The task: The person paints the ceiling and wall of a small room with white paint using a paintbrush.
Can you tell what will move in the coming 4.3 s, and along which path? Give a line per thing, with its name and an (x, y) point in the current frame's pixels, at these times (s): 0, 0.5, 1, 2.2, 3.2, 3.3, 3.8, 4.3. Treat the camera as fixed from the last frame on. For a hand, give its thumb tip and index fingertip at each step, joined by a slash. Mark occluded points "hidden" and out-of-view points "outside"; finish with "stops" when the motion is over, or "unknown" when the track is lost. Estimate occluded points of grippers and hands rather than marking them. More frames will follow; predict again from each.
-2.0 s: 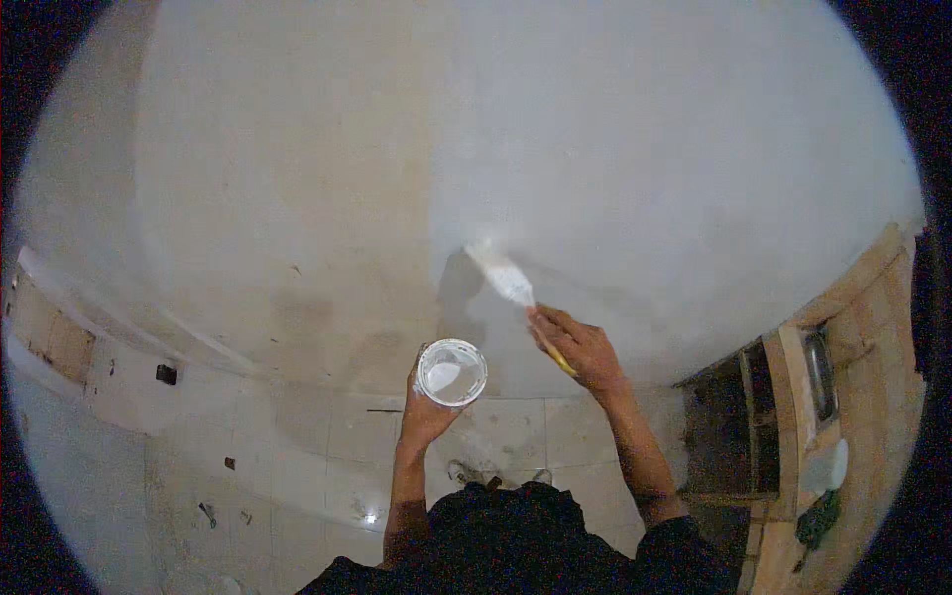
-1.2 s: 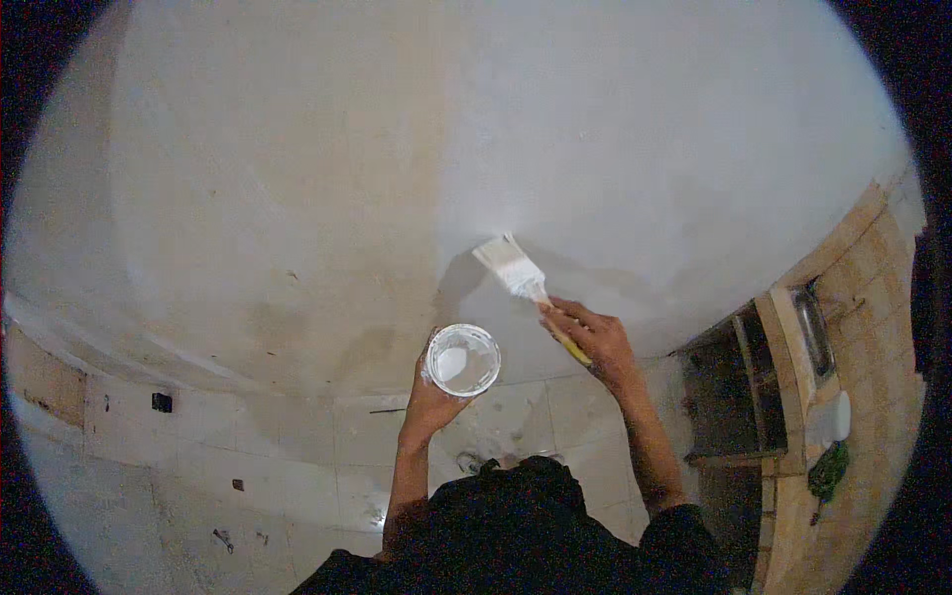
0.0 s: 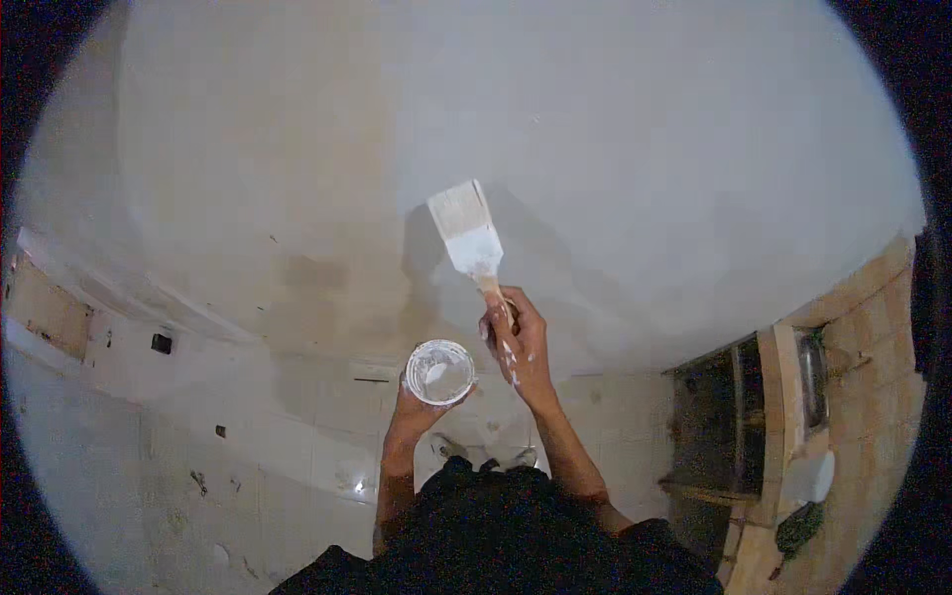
paintbrush with wooden handle: (480, 265) (509, 284) (495, 292) (551, 324) (425, 267) (444, 246) (449, 286) (482, 278)
right hand: (492, 308)/(486, 311) (514, 307)/(501, 318) (497, 320)/(490, 327) (537, 341)/(531, 346) (449, 290)/(455, 292) (443, 270)/(450, 284) (453, 304)/(453, 325) (479, 311)/(485, 306)

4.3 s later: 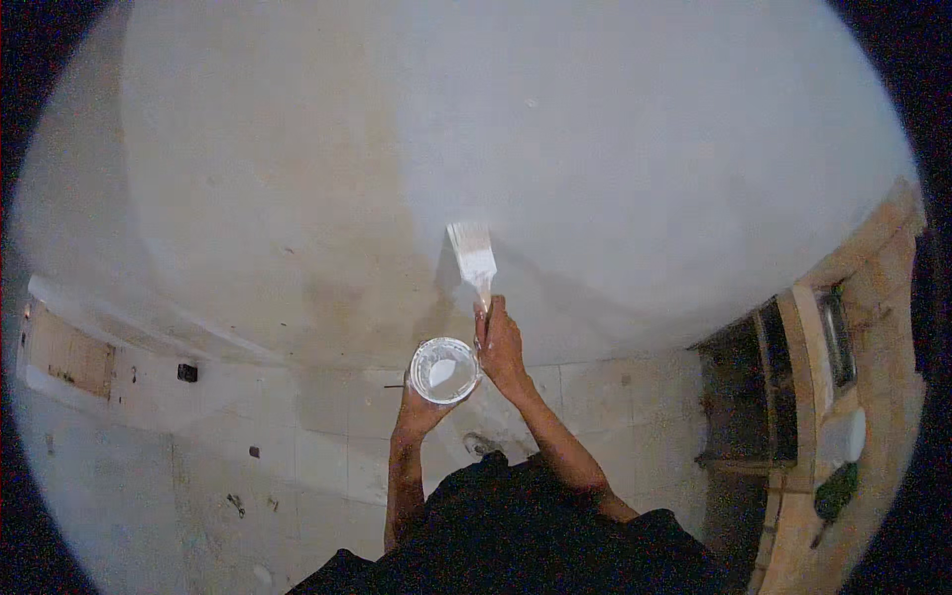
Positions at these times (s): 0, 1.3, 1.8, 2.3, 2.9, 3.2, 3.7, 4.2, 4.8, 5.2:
paintbrush with wooden handle: (480, 280) (439, 245) (444, 227) (481, 294) (508, 345) (516, 349) (496, 382) (498, 376) (479, 371) (477, 370)
right hand: (481, 313)/(487, 308) (445, 270)/(448, 287) (448, 258)/(452, 268) (486, 312)/(487, 332) (518, 363)/(513, 366) (535, 376)/(535, 370) (531, 401)/(538, 382) (531, 375)/(540, 367) (492, 374)/(500, 364) (488, 379)/(495, 364)

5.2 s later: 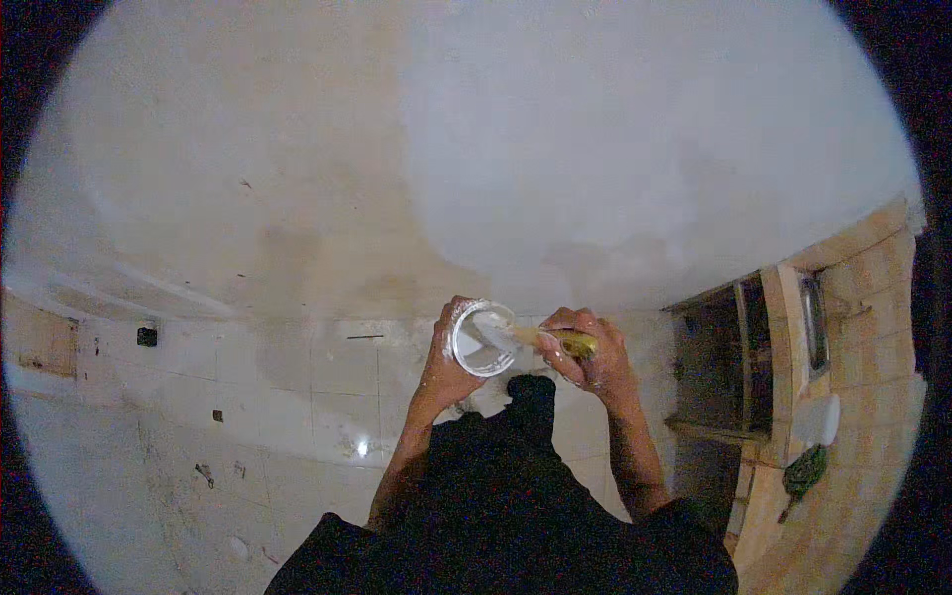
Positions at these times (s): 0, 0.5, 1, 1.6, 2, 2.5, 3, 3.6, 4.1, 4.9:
paintbrush with wooden handle: (528, 335) (563, 331) (531, 339) (561, 322) (550, 323) (556, 311) (519, 199) (482, 231) (483, 234) (519, 144)
small white paint cup: (485, 339) (481, 338) (470, 336) (464, 324) (462, 327) (456, 330) (464, 335) (460, 334) stops
left hand: (504, 358)/(486, 312) (505, 358)/(479, 312) (495, 353)/(465, 311) (481, 337)/(455, 299) (469, 335)/(448, 300) (482, 348)/(456, 318) (493, 361)/(460, 314) (491, 355)/(464, 314) (493, 361)/(460, 307) (484, 355)/(463, 317)
right hand: (540, 345)/(550, 328) (609, 351)/(613, 333) (561, 367)/(562, 363) (640, 337)/(627, 334) (620, 342)/(610, 341) (560, 337)/(546, 327) (523, 233)/(516, 239) (487, 244)/(477, 262) (493, 251)/(485, 270) (523, 184)/(507, 206)

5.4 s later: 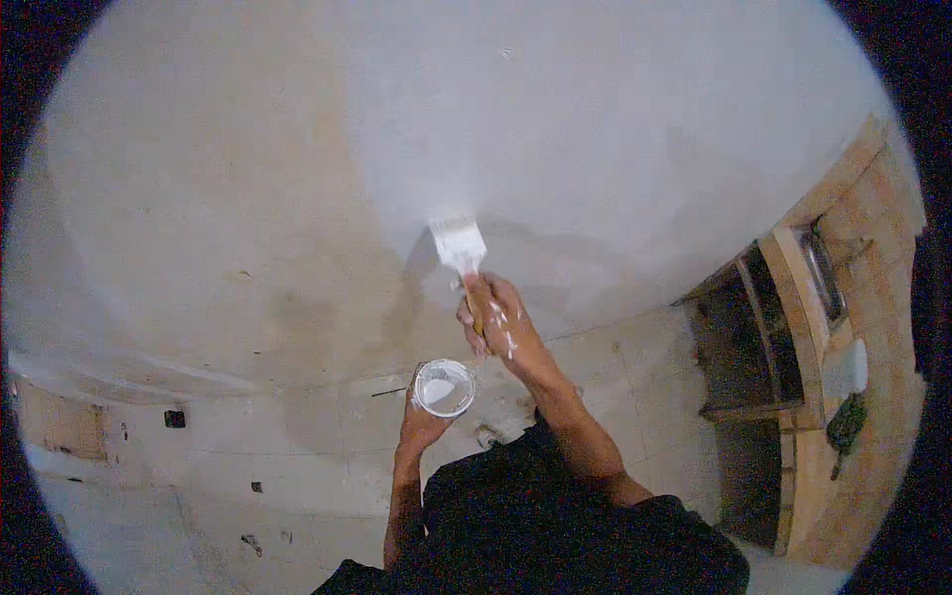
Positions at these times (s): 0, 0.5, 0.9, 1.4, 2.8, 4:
paintbrush with wooden handle: (467, 266) (449, 289) (447, 257) (463, 284) (481, 279) (422, 189)
right hand: (470, 284)/(465, 298) (452, 307)/(452, 323) (454, 285)/(453, 298) (476, 303)/(474, 327) (488, 317)/(485, 278) (439, 231)/(429, 192)

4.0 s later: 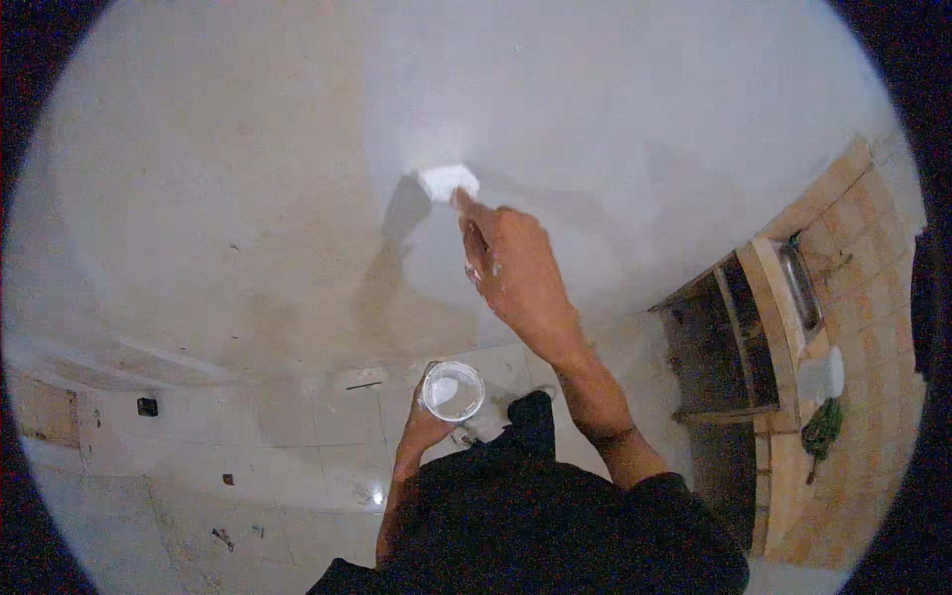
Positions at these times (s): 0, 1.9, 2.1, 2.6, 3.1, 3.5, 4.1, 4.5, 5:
paintbrush with wooden handle: (460, 195) (442, 279) (432, 235) (475, 285) (461, 214) (495, 269) (512, 359) (550, 366) (549, 369)
left hand: (476, 407)/(454, 372) (471, 413)/(448, 370) (468, 412)/(446, 370) (472, 408)/(452, 373) (474, 407)/(450, 371) (474, 403)/(447, 371) (467, 406)/(439, 373) (471, 397)/(445, 371) (498, 409)/(466, 384)
right hand: (473, 239)/(466, 199) (457, 300)/(452, 257) (452, 271)/(438, 268) (476, 300)/(470, 312) (483, 240)/(467, 261) (514, 292)/(499, 306) (519, 373)/(513, 377) (559, 392)/(550, 395) (566, 398)/(555, 401)

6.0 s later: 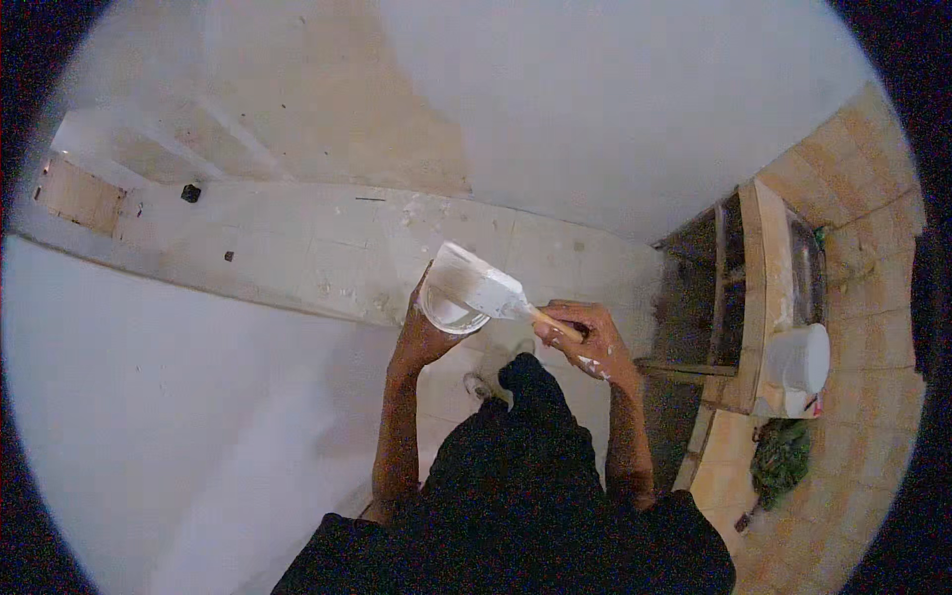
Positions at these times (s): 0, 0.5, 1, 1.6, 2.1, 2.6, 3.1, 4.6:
paintbrush with wooden handle: (512, 303) (522, 300) (521, 302) (509, 312) (494, 310) (502, 308) (525, 312) (521, 268)
left hand: (487, 324)/(455, 270) (493, 321)/(469, 270) (479, 319)/(457, 274) (472, 327)/(451, 276) (472, 331)/(449, 266) (473, 333)/(449, 276) (478, 329)/(450, 281) (464, 313)/(440, 275)
right hand: (538, 329)/(534, 320) (545, 327)/(547, 310) (554, 326)/(563, 311) (562, 308)/(572, 293) (511, 323)/(522, 299) (521, 318)/(529, 298) (588, 325)/(605, 307) (550, 296)/(537, 289)

